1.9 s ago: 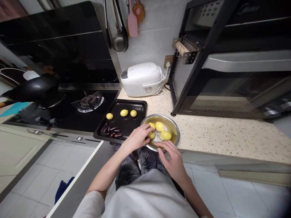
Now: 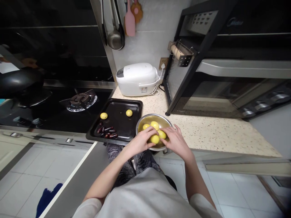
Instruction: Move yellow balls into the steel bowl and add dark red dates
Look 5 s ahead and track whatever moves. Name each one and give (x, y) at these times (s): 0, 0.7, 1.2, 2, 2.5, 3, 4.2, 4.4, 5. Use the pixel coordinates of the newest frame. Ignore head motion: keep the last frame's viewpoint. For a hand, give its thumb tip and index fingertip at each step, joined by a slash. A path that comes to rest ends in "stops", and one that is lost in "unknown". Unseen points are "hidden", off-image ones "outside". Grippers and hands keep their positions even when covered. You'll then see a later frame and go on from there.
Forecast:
yellow ball: (155, 139) (158, 139) (156, 140) (156, 140) (156, 140) (158, 141) (164, 138) stops
yellow ball: (129, 113) (129, 113) (130, 112) (141, 116) (154, 129) (154, 132) stops
left hand: (156, 145)/(160, 137) (154, 141)/(159, 138) (133, 119)/(135, 109) (143, 120)/(144, 114) (154, 134)/(157, 124) (152, 135)/(155, 130) (155, 133)/(157, 131) (156, 135)/(159, 128) (104, 119)/(110, 116)
right hand: (162, 136)/(159, 131) (166, 134)/(161, 128) (159, 138)/(153, 136) (160, 140)/(154, 139) (161, 140)/(155, 139) (160, 138)/(156, 136) (164, 140)/(164, 134) stops

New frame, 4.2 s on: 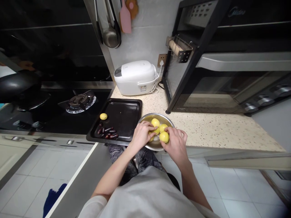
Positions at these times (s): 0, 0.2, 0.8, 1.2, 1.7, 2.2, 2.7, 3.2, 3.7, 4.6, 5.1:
yellow ball: (103, 116) (103, 116) (103, 114) (132, 122) (158, 141) (159, 140) (152, 141) stops
left hand: (155, 132)/(158, 129) (156, 133)/(159, 127) (104, 120)/(109, 116) (133, 123)/(135, 118) (159, 144)/(162, 137) (155, 142)/(157, 137) (146, 141)/(148, 137) (117, 135)/(108, 122) (118, 136)/(112, 128) (119, 134)/(111, 131) (115, 134)/(114, 129)
right hand: (165, 138)/(164, 132) (165, 138)/(165, 134) (164, 138)/(164, 132) (164, 138)/(163, 132) (164, 138)/(163, 132) (165, 137)/(165, 132) (168, 136)/(169, 132) (162, 137)/(162, 136) (162, 138)/(161, 137) (153, 150)/(152, 142) (155, 145)/(149, 146)

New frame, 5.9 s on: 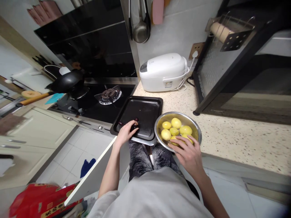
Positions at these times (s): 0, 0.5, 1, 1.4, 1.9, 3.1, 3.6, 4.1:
dark red date: hidden hidden (159, 132) (173, 131) (184, 126) hidden hidden (179, 127)
dark red date: hidden hidden hidden hidden (162, 138) (171, 124) stops
left hand: (138, 128)/(138, 126) (142, 121)/(141, 118) (161, 135)/(159, 129) (161, 133)/(161, 133) (164, 141)/(166, 138) (159, 134)/(157, 130) (157, 133)/(157, 129) (152, 131)/(151, 128)
right hand: (176, 147)/(168, 146) (173, 147)/(168, 145) (167, 140)/(163, 130) (178, 133)/(174, 131) (185, 127)/(181, 126) (178, 127)/(172, 124) (176, 128)/(171, 129) (154, 141)/(154, 137)

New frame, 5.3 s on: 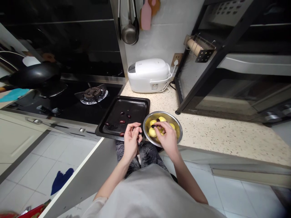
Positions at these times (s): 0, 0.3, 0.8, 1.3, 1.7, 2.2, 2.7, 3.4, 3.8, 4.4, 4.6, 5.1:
dark red date: hidden (137, 133) (141, 132) (148, 136) (159, 131) stops
dark red date: (122, 134) (122, 134) (122, 134) (122, 134) (122, 134) (122, 133) (122, 132) (137, 131) (151, 138) (166, 133) stops
left hand: (141, 127)/(139, 127) (140, 135)/(139, 127) (144, 134)/(138, 125) (152, 140)/(148, 128) (144, 134)/(144, 128) (122, 127)/(127, 123) (125, 133)/(125, 132) (139, 130)/(138, 127) (155, 138)/(149, 134) (148, 135)/(149, 134) (147, 135)/(149, 135) (131, 126)/(134, 123)
right hand: (155, 128)/(153, 126) (158, 127)/(154, 126) (148, 137)/(146, 135) (149, 140)/(146, 137) (159, 132)/(157, 129) (160, 133)/(157, 129) (165, 131)/(164, 130) (157, 137)/(156, 134) (154, 140)/(152, 135) (165, 135)/(162, 124) (166, 136)/(161, 124) (169, 135)/(166, 129)

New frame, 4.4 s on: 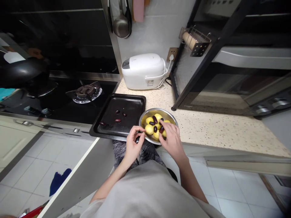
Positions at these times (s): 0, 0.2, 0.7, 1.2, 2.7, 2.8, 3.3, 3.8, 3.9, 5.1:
dark red date: (118, 121) (118, 121) (118, 120) (119, 119) (159, 121) stops
left hand: (144, 132)/(145, 132) (143, 133)/(145, 132) (127, 124)/(130, 121) (119, 121)/(122, 119) (142, 131)/(145, 130) (134, 127)/(137, 125) (100, 125)/(107, 120) (117, 116)/(120, 111) (118, 116)/(120, 109) (123, 116)/(128, 113)
right hand: (161, 132)/(158, 121) (162, 133)/(157, 122) (165, 132)/(162, 126) (168, 131)/(163, 128) (160, 123)/(157, 123) (160, 123)/(158, 123) (160, 124)/(158, 123) (164, 126)/(162, 125) (165, 126)/(163, 126) (167, 129)/(164, 128)

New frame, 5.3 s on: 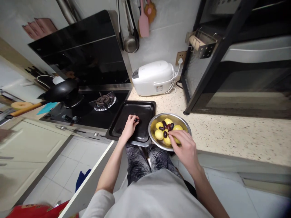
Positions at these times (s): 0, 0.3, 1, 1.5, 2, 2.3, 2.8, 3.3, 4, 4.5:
dark red date: hidden hidden hidden (148, 134) (149, 134) (151, 135) (155, 135) (160, 129) (159, 128) hidden
dark red date: (137, 121) (138, 122) hidden hidden hidden (153, 141) hidden hidden (153, 136) (155, 137)
left hand: (137, 123)/(139, 120) (139, 125)/(141, 123) (147, 131)/(147, 129) (150, 135)/(149, 134) (152, 137)/(151, 136) (153, 138)/(153, 137) (156, 140)/(156, 139) (153, 137)/(154, 134) (155, 138)/(154, 136) (157, 140)/(157, 137)
right hand: (171, 136)/(167, 136) (166, 137)/(163, 137) (156, 138)/(147, 129) (173, 131)/(172, 127) (176, 129)/(175, 129) (171, 133)/(168, 132) (159, 139)/(158, 137) (163, 133)/(163, 131) (165, 133)/(163, 131) (159, 139)/(156, 138)

